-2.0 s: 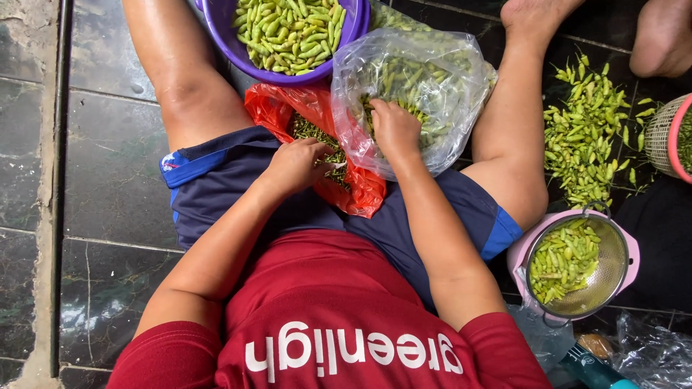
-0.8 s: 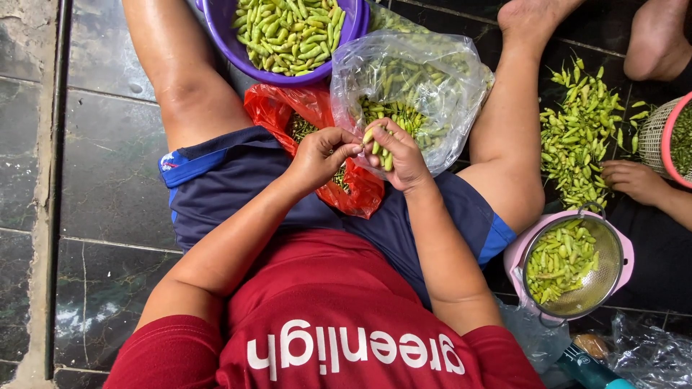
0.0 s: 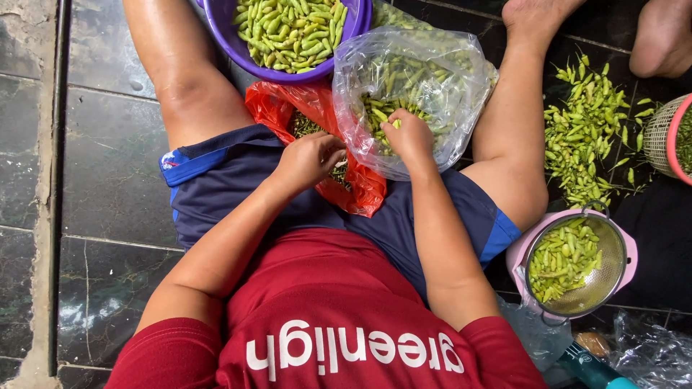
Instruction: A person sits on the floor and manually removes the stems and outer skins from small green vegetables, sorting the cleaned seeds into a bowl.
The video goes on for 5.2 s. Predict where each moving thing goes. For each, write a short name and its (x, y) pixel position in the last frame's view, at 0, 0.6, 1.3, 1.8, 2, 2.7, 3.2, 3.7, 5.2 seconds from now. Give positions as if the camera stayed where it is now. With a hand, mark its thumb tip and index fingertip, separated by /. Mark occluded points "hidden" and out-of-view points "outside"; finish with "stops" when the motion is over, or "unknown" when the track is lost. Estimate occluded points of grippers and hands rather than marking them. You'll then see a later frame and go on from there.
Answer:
handful of small green chili peppers: (396, 124) (388, 139) (387, 149) (424, 130) (396, 120) (403, 127) (387, 134) (410, 135) (388, 138)
left hand: (344, 154)/(341, 149) (363, 133)/(364, 130) (367, 147)/(365, 148) (341, 162)/(338, 157) (343, 161)/(338, 158) (357, 137)/(358, 129) (363, 143)/(362, 139) (369, 154)/(370, 150) (365, 139)/(365, 134)
right hand: (379, 129)/(388, 127) (364, 143)/(367, 132) (381, 127)/(376, 128) (419, 106)/(423, 105) (383, 123)/(385, 111) (391, 115)/(395, 110) (368, 132)/(373, 124) (408, 106)/(403, 118) (376, 120)/(374, 121)

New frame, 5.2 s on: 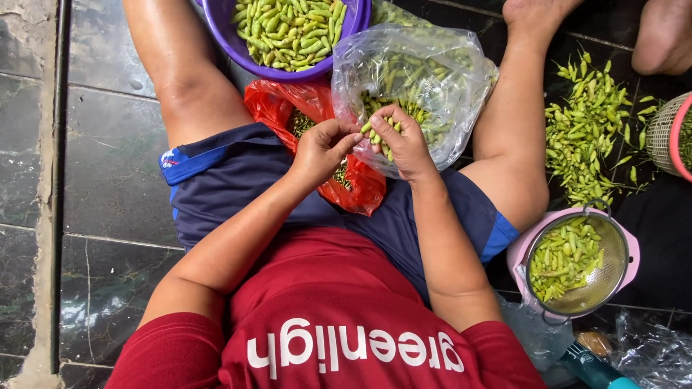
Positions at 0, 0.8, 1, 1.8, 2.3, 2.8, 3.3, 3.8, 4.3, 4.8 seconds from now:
handful of small green chili peppers: (383, 135) (415, 123) (411, 125) (397, 132) (379, 147) (404, 132) (412, 126) (395, 128) (377, 146) (375, 151)
left hand: (360, 137)/(361, 132) (335, 160)/(332, 158) (335, 159)/(328, 158) (362, 138)/(364, 128) (363, 142)/(355, 140) (353, 138)/(352, 143) (340, 156)/(336, 148) (343, 137)/(340, 132) (364, 137)/(355, 137) (353, 134)/(352, 142)
right hand: (371, 117)/(369, 119) (398, 126)/(401, 119) (394, 148)/(400, 142) (385, 136)/(390, 128) (365, 154)/(365, 140) (382, 134)/(385, 119) (393, 131)/(397, 129) (383, 129)/(389, 122) (369, 149)/(370, 138) (359, 151)/(361, 141)

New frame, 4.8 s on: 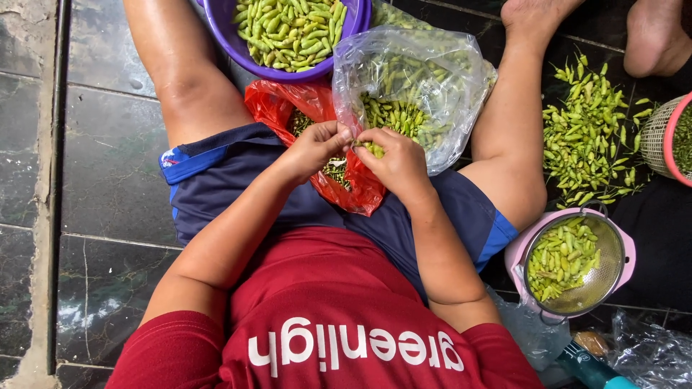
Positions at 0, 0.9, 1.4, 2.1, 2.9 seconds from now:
single small green chili pepper: hidden hidden hidden (390, 127) (360, 139)
left hand: (352, 132)/(352, 140) (320, 127)/(318, 133) (334, 146)/(333, 141) (346, 138)/(345, 135) (358, 134)/(355, 135)
right hand: (359, 149)/(361, 138) (352, 34)/(344, 21) (383, 130)/(391, 110) (393, 121)/(392, 119) (360, 142)/(363, 132)

